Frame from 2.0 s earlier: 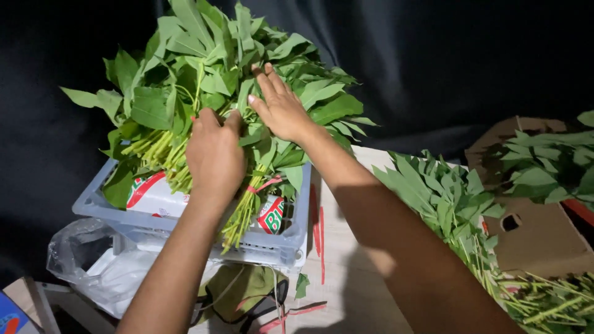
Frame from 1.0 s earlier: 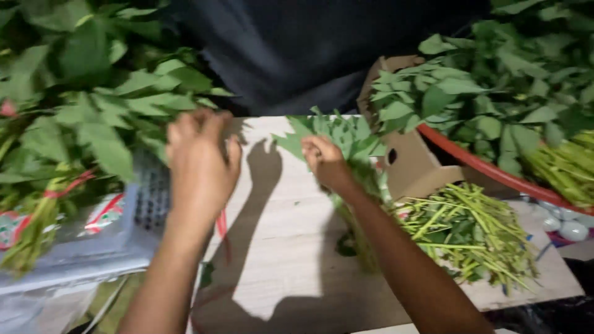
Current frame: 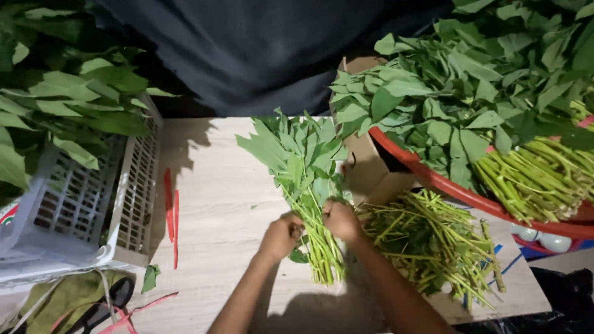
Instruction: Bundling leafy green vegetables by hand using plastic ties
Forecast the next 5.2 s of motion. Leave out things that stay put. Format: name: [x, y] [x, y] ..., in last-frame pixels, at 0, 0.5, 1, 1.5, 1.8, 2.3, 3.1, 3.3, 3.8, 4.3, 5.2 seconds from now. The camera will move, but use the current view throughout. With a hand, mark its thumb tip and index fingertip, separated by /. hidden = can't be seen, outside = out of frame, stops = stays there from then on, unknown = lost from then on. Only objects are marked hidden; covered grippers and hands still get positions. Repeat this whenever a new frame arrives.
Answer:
red plastic tie: [176, 229] [176, 229] [175, 219] [236, 211] [231, 222] [225, 210] [222, 215] [236, 217] stops
left hand: [302, 233]/[304, 225] [259, 223]/[258, 230] [177, 244]/[171, 248] [223, 239]/[222, 240] [229, 227]/[227, 221] [234, 191]/[237, 189] [205, 226]/[199, 223] [208, 223]/[183, 212] [297, 238]/[302, 240] [327, 258]/[338, 249] [328, 235]/[333, 218]
right hand: [323, 215]/[325, 216] [291, 229]/[291, 229] [247, 246]/[250, 249] [245, 207]/[245, 205] [248, 207]/[249, 205] [252, 221]/[249, 221] [326, 210]/[327, 204] [331, 224]/[340, 234] [344, 236]/[345, 245] [344, 233]/[349, 238] [347, 222]/[342, 225]

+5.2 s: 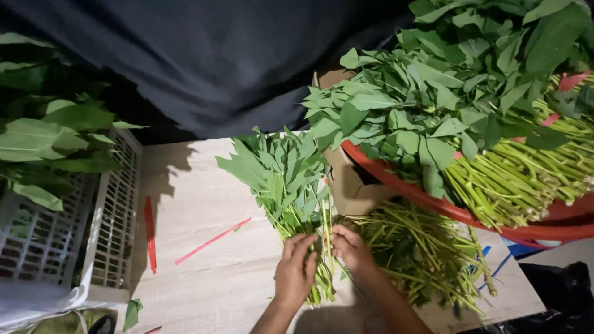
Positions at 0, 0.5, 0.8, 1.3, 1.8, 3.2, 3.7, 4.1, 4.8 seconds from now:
bunch of leafy green stems: [292, 204] [288, 203] [286, 202] [289, 201] [289, 205] [289, 208] [290, 198] [299, 175] [269, 158]
left hand: [313, 252]/[316, 234] [314, 242]/[308, 237] [307, 238]/[307, 241] [303, 228]/[307, 212] [310, 231]/[308, 235] [232, 187]/[232, 185] [270, 204]/[271, 204] [314, 254]/[313, 226] [294, 253]/[295, 233]
right hand: [332, 237]/[326, 240] [317, 224]/[313, 226] [312, 219]/[309, 221] [304, 225]/[306, 217] [315, 219]/[313, 214] [321, 275]/[326, 275] [330, 236]/[324, 229] [335, 196]/[325, 196] [310, 192]/[306, 195]

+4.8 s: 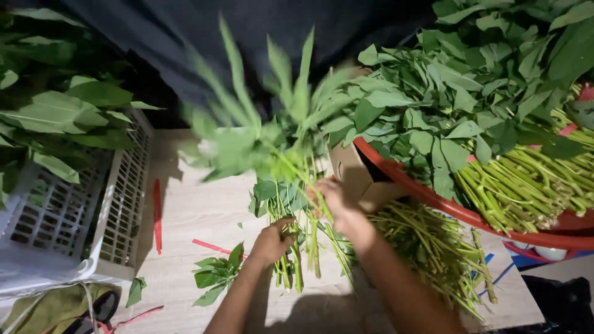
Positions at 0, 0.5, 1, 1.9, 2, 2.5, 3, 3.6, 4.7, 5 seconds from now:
bunch of leafy green stems: [278, 148] [281, 157] [284, 160] [287, 149] [286, 150] [285, 153] [255, 160] [242, 180] [240, 196] [255, 208]
left hand: [296, 245]/[298, 225] [297, 187]/[303, 166] [306, 197]/[305, 188] [310, 190]/[309, 176] [313, 194]/[313, 181] [316, 194]/[305, 198] [293, 176]/[297, 159] [296, 175]/[301, 179] [304, 168]/[302, 168] [297, 146]/[296, 147]
right hand: [317, 186]/[312, 188] [305, 176]/[306, 175] [308, 172]/[301, 175] [319, 157]/[308, 155] [319, 157]/[309, 155] [321, 156]/[315, 151] [305, 179]/[303, 168] [312, 173]/[312, 176] [316, 165]/[308, 166] [308, 165]/[300, 164]

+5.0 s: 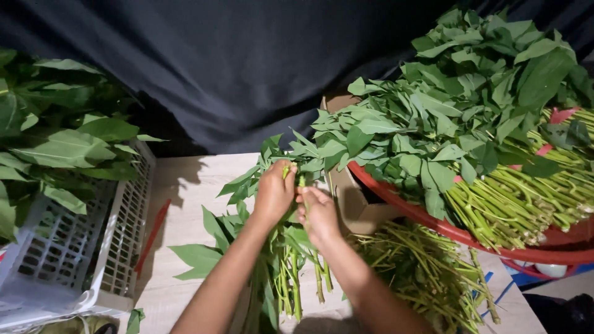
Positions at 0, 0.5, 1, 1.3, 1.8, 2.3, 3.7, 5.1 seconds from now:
bunch of leafy green stems: [255, 232] [240, 199] [229, 197] [226, 211] [202, 236] [240, 256] [239, 234] [280, 219]
thick green stalk: [327, 274] [327, 274] [325, 260] [313, 238] [306, 192] [304, 189] [329, 263] [336, 293]
left hand: [295, 171]/[294, 172] [217, 114]/[227, 129] [162, 106]/[191, 132] [222, 129]/[225, 130] [291, 207]/[290, 216] [311, 198]/[300, 205] [258, 160]/[266, 163] [306, 171]/[297, 149]
right hand: [306, 189]/[298, 188] [338, 251]/[340, 253] [320, 250]/[326, 251] [316, 235]/[320, 234] [315, 204]/[317, 195] [314, 199]/[309, 188] [347, 270]/[336, 266] [298, 184]/[292, 187]

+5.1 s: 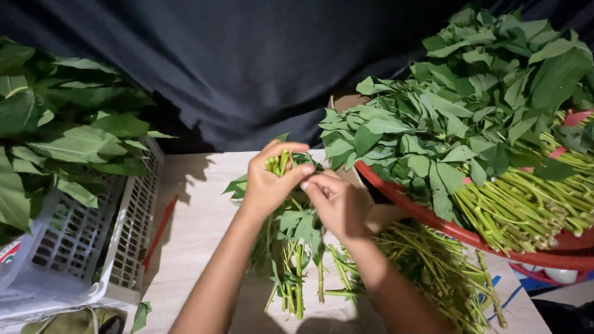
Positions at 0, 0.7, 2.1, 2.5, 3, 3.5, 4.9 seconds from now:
red plastic tie: [235, 270] [235, 270] [235, 270] [235, 270] [235, 270] [235, 270] [233, 287]
bunch of leafy green stems: [288, 218] [293, 233] [300, 234] [307, 235] [314, 239] [319, 245] [297, 276]
left hand: [314, 171]/[306, 149] [314, 160]/[313, 178] [293, 178]/[289, 169] [276, 169]/[274, 160] [242, 164]/[241, 162] [236, 195]/[236, 179] [259, 241]/[267, 223]
right hand: [306, 184]/[300, 186] [274, 202]/[282, 194] [285, 210]/[285, 197] [290, 220]/[290, 208] [296, 207]/[290, 211] [297, 222]/[296, 226] [274, 253]/[279, 264]

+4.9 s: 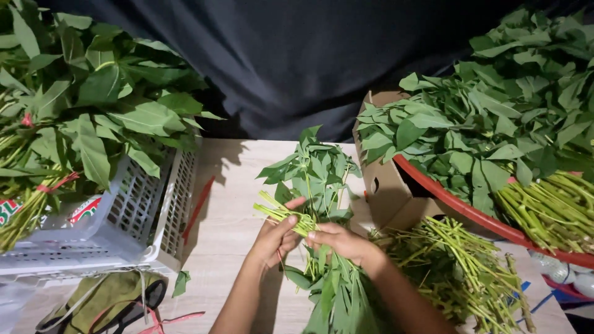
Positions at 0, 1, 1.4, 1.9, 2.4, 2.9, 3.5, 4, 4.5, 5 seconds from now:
red plastic tie: [280, 252] [286, 207] [307, 200] [296, 218] [311, 194] [301, 195] [294, 212] [296, 208] [298, 205] [291, 207]
bunch of leafy green stems: [329, 255] [332, 252] [324, 252] [321, 247] [325, 247] [321, 248] [324, 241] [322, 248] [320, 260] [318, 260]
left hand: [297, 218]/[304, 203] [280, 207]/[293, 206] [295, 210]/[296, 210] [298, 216]/[300, 214] [296, 215]/[299, 215] [279, 204]/[277, 216] [289, 226]/[293, 227] [283, 232]/[293, 229] [291, 221]/[286, 226] [294, 219]/[288, 222]
right hand: [308, 232]/[310, 244] [314, 222]/[317, 220] [301, 222]/[310, 211] [301, 215]/[310, 201] [309, 210]/[309, 202] [296, 219]/[288, 214] [295, 225]/[295, 232] [300, 216]/[297, 222] [295, 237]/[296, 242] [294, 232]/[296, 242]

